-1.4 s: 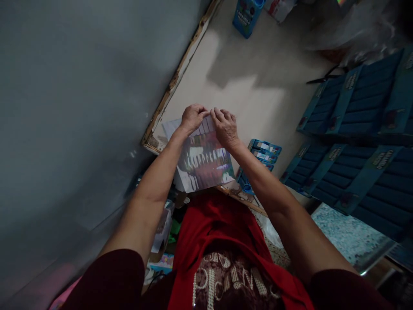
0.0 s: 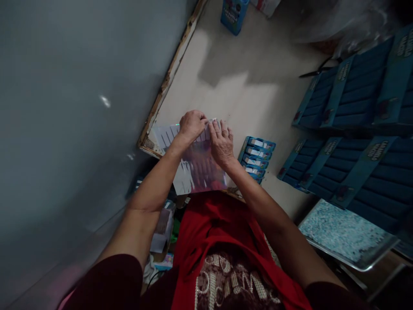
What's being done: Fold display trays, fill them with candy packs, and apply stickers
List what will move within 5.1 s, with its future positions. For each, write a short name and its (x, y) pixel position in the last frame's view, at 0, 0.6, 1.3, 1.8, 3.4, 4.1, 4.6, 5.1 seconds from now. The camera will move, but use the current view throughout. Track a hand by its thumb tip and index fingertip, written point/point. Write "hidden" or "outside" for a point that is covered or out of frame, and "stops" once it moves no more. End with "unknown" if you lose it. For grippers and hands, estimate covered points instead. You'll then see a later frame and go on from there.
holographic sticker sheet: (196, 158) (196, 157) (194, 147) (194, 147) (194, 147) (194, 147) (194, 147) (190, 148)
blue tray of candy packs: (255, 161) (255, 161) (255, 161) (255, 161) (255, 161) (255, 161) (259, 158) (259, 145)
holographic sticker strip: hidden hidden (230, 155) (245, 186) (245, 189) (241, 184) hidden hidden
left hand: (209, 120)/(208, 123) (212, 118)/(210, 122) (221, 138)/(224, 145) (239, 181)/(237, 184) (241, 186)/(236, 188) (239, 179)/(231, 181) (256, 161)/(250, 152) (202, 153)/(200, 148)
right hand: (214, 138)/(207, 125) (213, 128)/(211, 121) (234, 161)/(238, 163) (253, 185)/(252, 189) (250, 187)/(256, 189) (249, 185)/(260, 187) (262, 164)/(262, 155) (262, 151)/(263, 139)

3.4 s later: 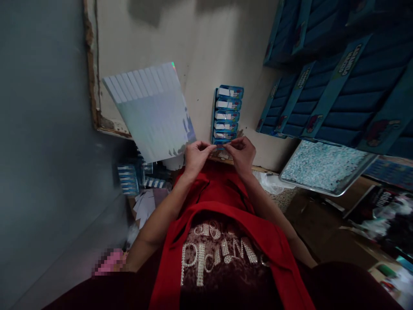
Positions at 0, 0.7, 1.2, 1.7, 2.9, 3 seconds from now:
holographic sticker sheet: (152, 111) (152, 111) (152, 111) (147, 114) (158, 129) (162, 133)
blue tray of candy packs: (226, 116) (226, 116) (230, 110) (225, 95) (182, 20) (175, 8)
left hand: (215, 145)/(212, 148) (215, 139)/(208, 144) (227, 114)/(222, 108) (167, 120)/(163, 114) (147, 144)/(135, 147) (148, 148)/(146, 153)
right hand: (224, 143)/(231, 144) (224, 142)/(238, 142) (233, 116)/(235, 108) (230, 100)/(232, 87) unknown

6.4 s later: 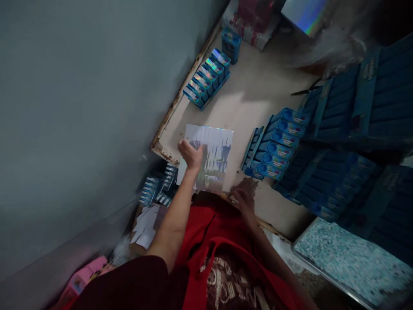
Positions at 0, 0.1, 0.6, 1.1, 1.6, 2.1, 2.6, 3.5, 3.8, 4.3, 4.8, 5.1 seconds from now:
holographic sticker sheet: (206, 158) (208, 159) (203, 157) (199, 156) (195, 160) (197, 163) (202, 163) (208, 156) (211, 152) (209, 153) (196, 146) (196, 146)
holographic sticker strip: hidden hidden hidden hidden hidden hidden hidden hidden hidden hidden (216, 151) (263, 138)
holographic sticker strip: hidden hidden hidden hidden hidden hidden hidden hidden hidden hidden (218, 167) (270, 157)
left hand: (206, 145)/(193, 135) (199, 150)/(182, 137) (188, 144)/(184, 143) (183, 150)/(182, 140) (176, 149)/(173, 147) (190, 151)/(187, 147) (195, 148)/(193, 148) (180, 141)/(179, 143) (182, 140)/(181, 142) (178, 139)/(178, 141) (205, 144)/(211, 146) (257, 135)/(248, 138)
right hand: (235, 190)/(235, 189) (223, 176)/(227, 170) unknown

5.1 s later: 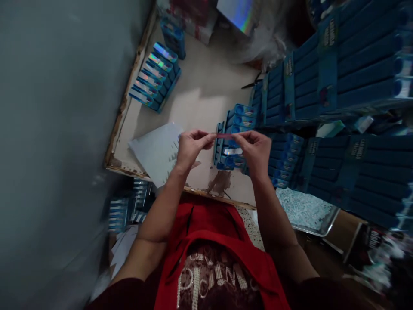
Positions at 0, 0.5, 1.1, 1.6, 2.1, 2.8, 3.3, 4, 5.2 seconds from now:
holographic sticker sheet: (160, 153) (160, 153) (160, 153) (160, 153) (160, 153) (169, 149) (171, 150) (172, 152) (178, 149)
holographic sticker strip: (224, 135) (237, 109) stops
holographic sticker strip: (233, 152) (241, 122) (249, 125) (239, 120) stops
left hand: (218, 133)/(212, 136) (234, 107)/(226, 107) (246, 116)/(235, 121) (239, 118)/(230, 120) (236, 118)/(226, 119) (144, 151)/(139, 142) (139, 146)/(143, 142) (141, 144)/(144, 141) (151, 140)/(149, 138)
right hand: (232, 133)/(232, 138) (245, 107)/(247, 112) (253, 103)/(259, 108) (245, 117)/(253, 113) (242, 119)/(254, 117) (168, 159)/(166, 147) (143, 144)/(138, 136) (146, 146)/(143, 138) (151, 140)/(153, 139)

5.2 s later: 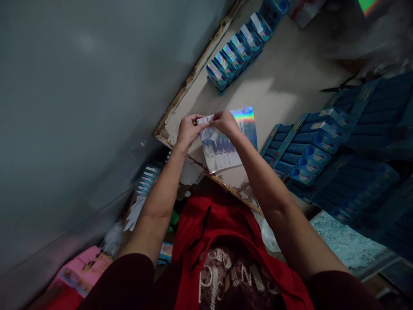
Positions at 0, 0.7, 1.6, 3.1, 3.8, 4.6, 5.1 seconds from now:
holographic sticker sheet: (228, 139) (217, 138) (217, 138) (225, 141) (221, 136) stops
holographic sticker strip: (205, 121) (280, 151) (325, 138) (311, 138) stops
holographic sticker strip: hidden hidden hidden hidden (231, 145) (308, 151) (304, 150)
holographic sticker strip: hidden hidden hidden hidden hidden (308, 171) (334, 180)
left hand: (210, 121)/(206, 119) (284, 143)/(267, 145) (331, 133)/(311, 134) (212, 123)/(208, 122) (226, 128)/(224, 131) (313, 143)/(299, 146) (302, 148)/(284, 141)
right hand: (210, 122)/(212, 121) (295, 149)/(295, 138) (333, 141)/(341, 136) (213, 127)/(208, 119) unknown

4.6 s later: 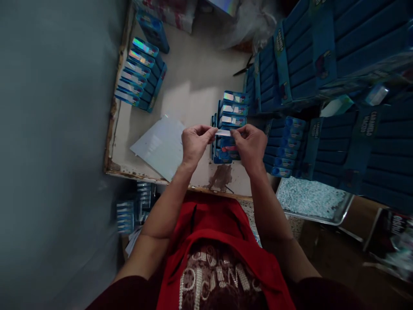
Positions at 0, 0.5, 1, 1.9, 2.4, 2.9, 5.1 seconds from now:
holographic sticker sheet: (161, 148) (161, 148) (161, 148) (171, 147) (167, 150) (159, 155) (167, 156)
holographic sticker strip: (229, 149) (240, 149) (224, 149) (212, 145) (212, 145) (212, 145) hidden
left hand: (219, 126)/(214, 131) (214, 133)/(205, 132) (223, 144)/(214, 151) (158, 138)/(145, 129) (150, 136)/(153, 141) (151, 135)/(149, 135) unknown
right hand: (231, 129)/(234, 135) (241, 126)/(253, 131) (232, 143)/(245, 139) (196, 155)/(204, 151) (153, 136)/(149, 131) (169, 156)/(171, 156) (220, 131)/(217, 131)

